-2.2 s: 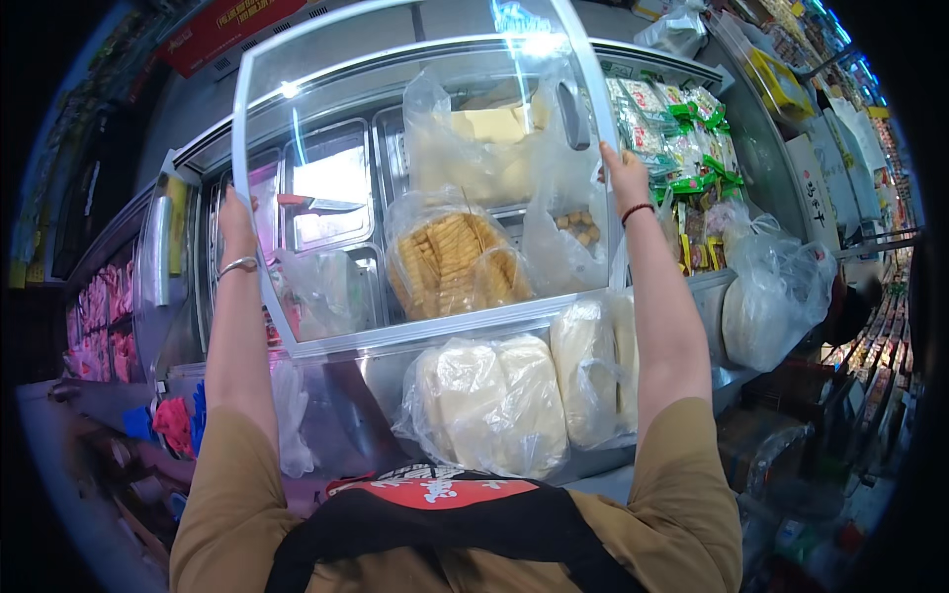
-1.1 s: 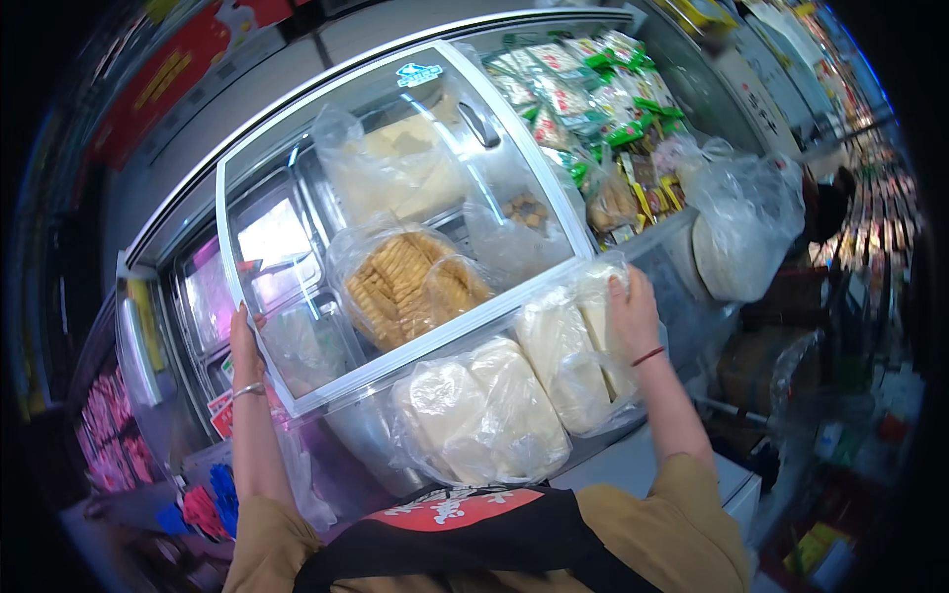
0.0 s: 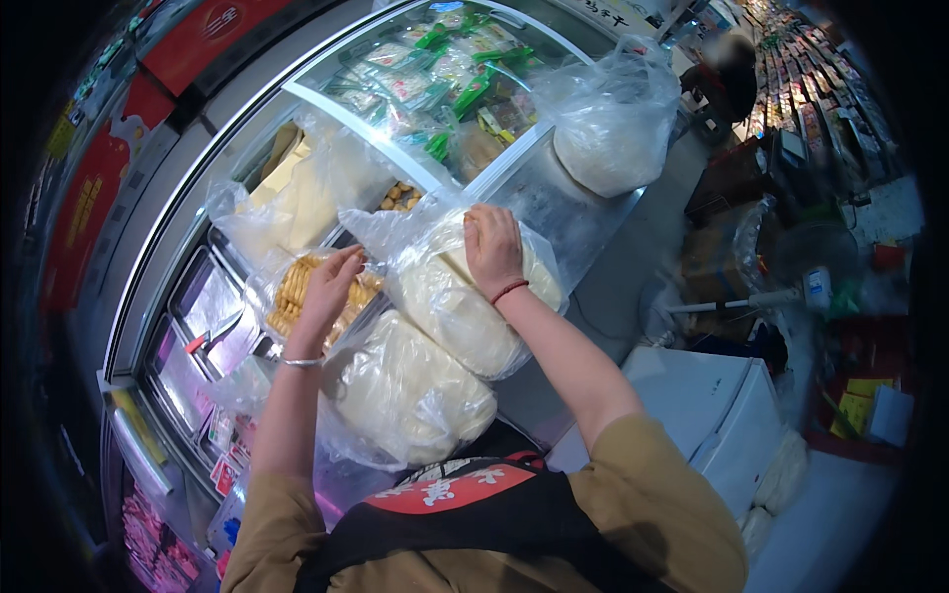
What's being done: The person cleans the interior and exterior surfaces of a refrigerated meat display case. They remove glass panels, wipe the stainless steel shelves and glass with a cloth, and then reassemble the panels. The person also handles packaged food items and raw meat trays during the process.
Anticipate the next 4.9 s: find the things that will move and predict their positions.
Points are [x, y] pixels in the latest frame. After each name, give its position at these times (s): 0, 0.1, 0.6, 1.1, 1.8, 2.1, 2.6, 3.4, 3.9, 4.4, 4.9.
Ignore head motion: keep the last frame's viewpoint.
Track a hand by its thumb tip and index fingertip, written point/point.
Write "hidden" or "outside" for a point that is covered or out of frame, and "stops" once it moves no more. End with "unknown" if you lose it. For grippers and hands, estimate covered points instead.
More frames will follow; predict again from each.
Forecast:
white-framed glass sliding panel: [437, 96] [437, 96] [434, 84] [427, 74] [329, 117] outside hidden hidden hidden hidden hidden
left hand: [357, 258]/[363, 248] [365, 284]/[367, 272] [390, 345]/[382, 328] [403, 346]/[393, 327] [361, 391]/[349, 365] outside unknown
right hand: [469, 224]/[472, 218] [471, 220]/[475, 215] [404, 170]/[400, 135] [417, 160]/[404, 124] [427, 140]/[427, 123] [398, 273]/[379, 252] [283, 531]/[269, 532] outside outside outside outside

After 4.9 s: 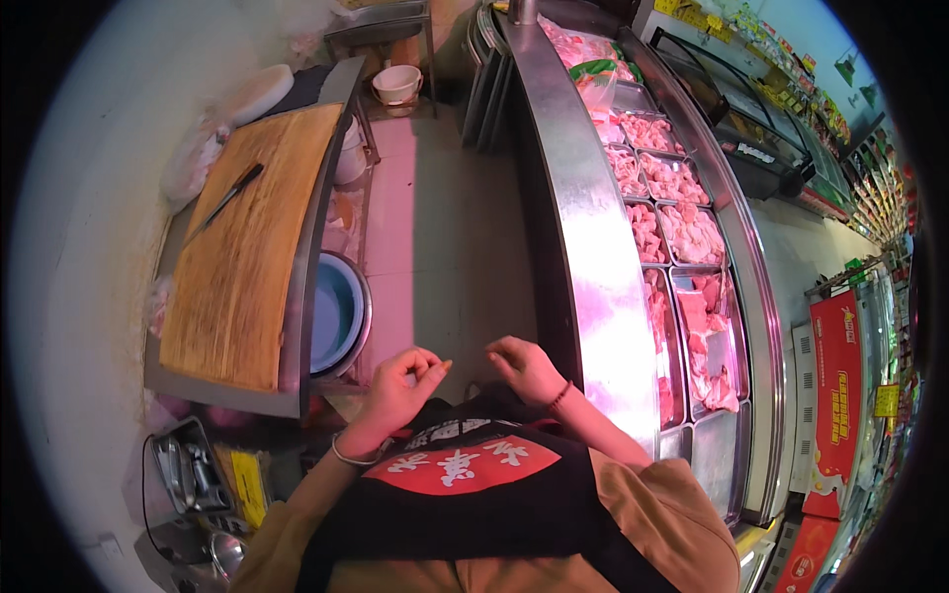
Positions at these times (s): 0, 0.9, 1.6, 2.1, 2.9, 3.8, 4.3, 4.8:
white-framed glass sliding panel: [480, 86] [480, 86] [480, 86] [471, 86] [432, 97] [470, 126] [489, 202] [503, 301]
left hand: [444, 368]/[425, 382] [405, 106]/[408, 113] [431, 39]/[431, 45] [465, 47]/[464, 52] [451, 61]/[448, 63] [468, 81]/[465, 80] [501, 147]/[494, 147] [523, 251]/[517, 252]
right hand: [495, 359]/[492, 354] [466, 130]/[467, 136] [464, 73]/[464, 80] [472, 79]/[476, 82] [459, 85]/[460, 88] [476, 140]/[477, 140] [479, 235]/[477, 235] [498, 391]/[497, 389]

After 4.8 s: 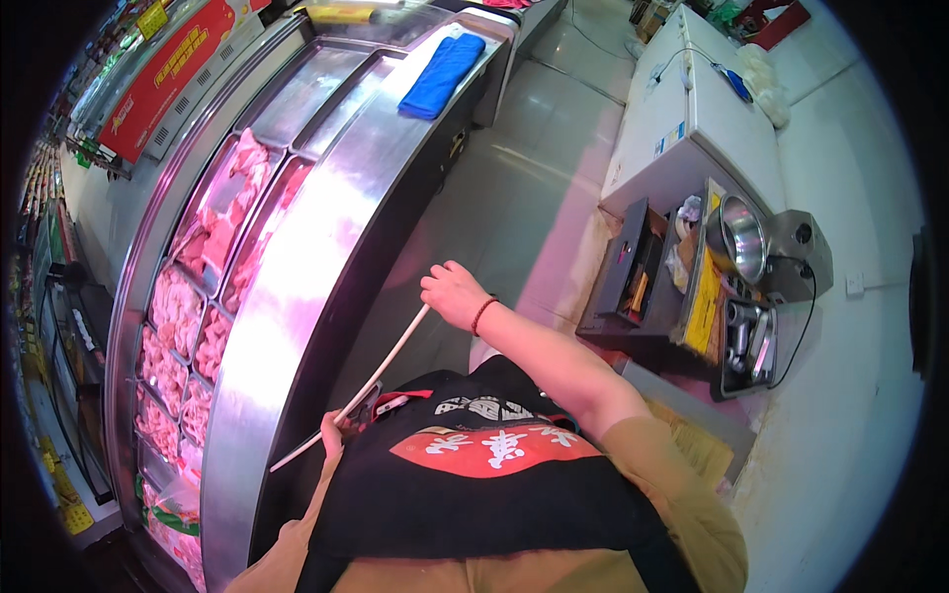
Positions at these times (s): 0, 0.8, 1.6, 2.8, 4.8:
white-framed glass sliding panel: [378, 377] [463, 247] [522, 139] [524, 86] outside
left hand: [334, 413]/[340, 415] [446, 228]/[449, 232] [552, 77]/[556, 79] [570, 73]/[567, 75] outside
right hand: [436, 301]/[435, 304] [538, 123]/[536, 124] [576, 47]/[574, 48] outside unknown

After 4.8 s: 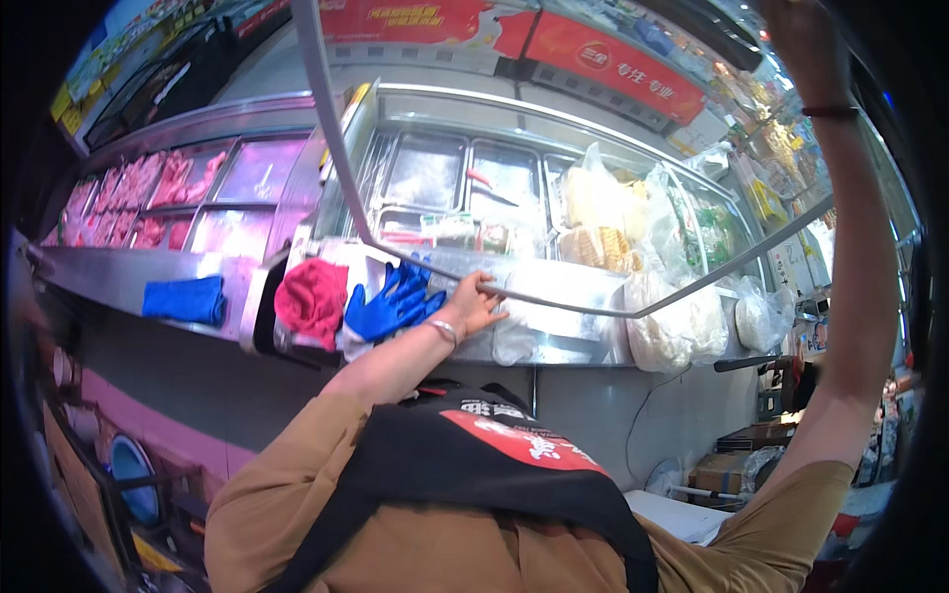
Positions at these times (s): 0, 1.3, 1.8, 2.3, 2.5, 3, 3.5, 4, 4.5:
white-framed glass sliding panel: [541, 119] [572, 157] [480, 77] [487, 74] [513, 107] [505, 174] [498, 184] [496, 188] [485, 191]
left hand: [491, 275]/[496, 280] [683, 26]/outside unknown
right hand: outside [521, 319]/[505, 318] [510, 215]/[485, 219] [589, 154]/[564, 166] [635, 140]/[625, 156] [608, 172]/[609, 186] [593, 175]/[595, 187] [592, 179]/[593, 191] [589, 184]/[591, 193]

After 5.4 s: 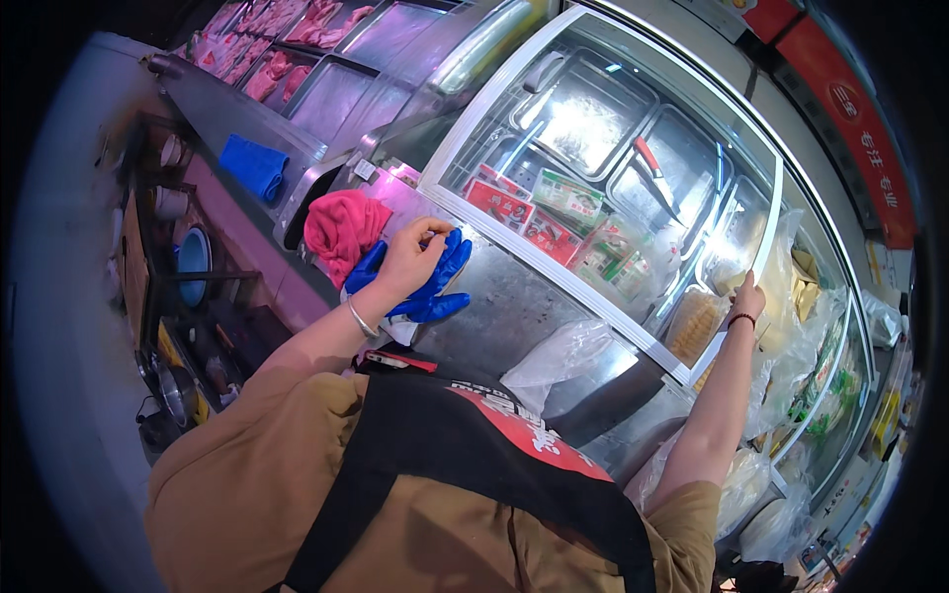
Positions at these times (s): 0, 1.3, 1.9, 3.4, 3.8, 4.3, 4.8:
white-framed glass sliding panel: [623, 185] [628, 206] [633, 181] [598, 182] [601, 166] [602, 141] [637, 111]
left hand: [440, 235]/[447, 228] [399, 180]/[411, 179] [494, 101]/[490, 123] [397, 96]/[407, 92] [394, 194]/[408, 194] [363, 296]/[379, 293] [236, 307]/[245, 303]
right hand: [748, 267]/[743, 283] [759, 300]/[744, 326] [752, 300]/[736, 319] [721, 264]/[711, 282] [717, 254]/[724, 270] [709, 245]/[726, 243] [275, 274]/[271, 269]

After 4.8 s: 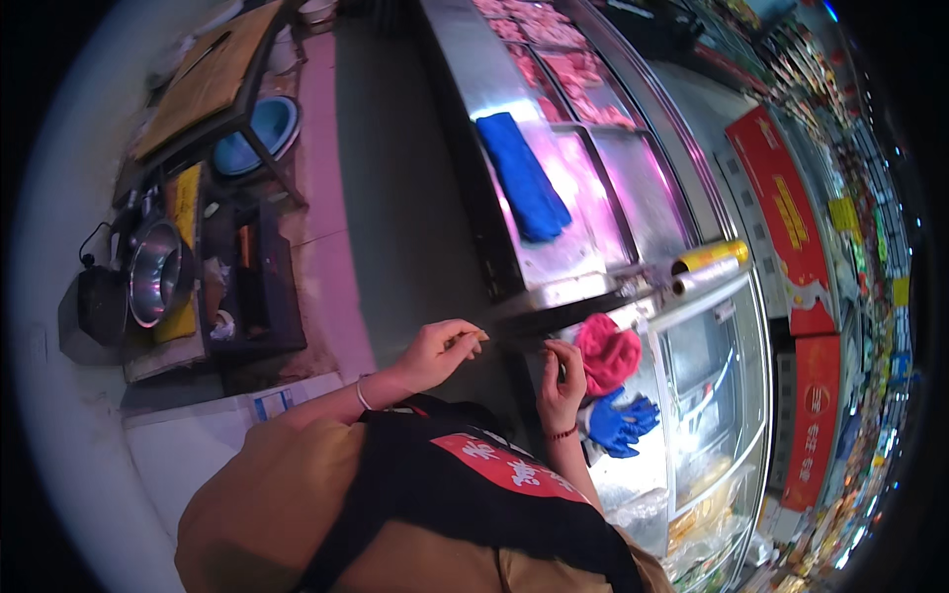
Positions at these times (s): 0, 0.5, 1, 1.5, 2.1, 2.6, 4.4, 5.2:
white-framed glass sliding panel: hidden hidden hidden outside outside outside [373, 2] outside
left hand: [474, 338]/[482, 339] [343, 246]/[357, 253] [311, 91]/[322, 99] [310, 32]/[318, 38] outside/[330, 3] outside outside outside
right hand: [558, 354]/[556, 345] [438, 204]/[436, 203] [380, 84]/[380, 85] [364, 40]/[366, 41] [367, 7]/[368, 10] outside outside outside

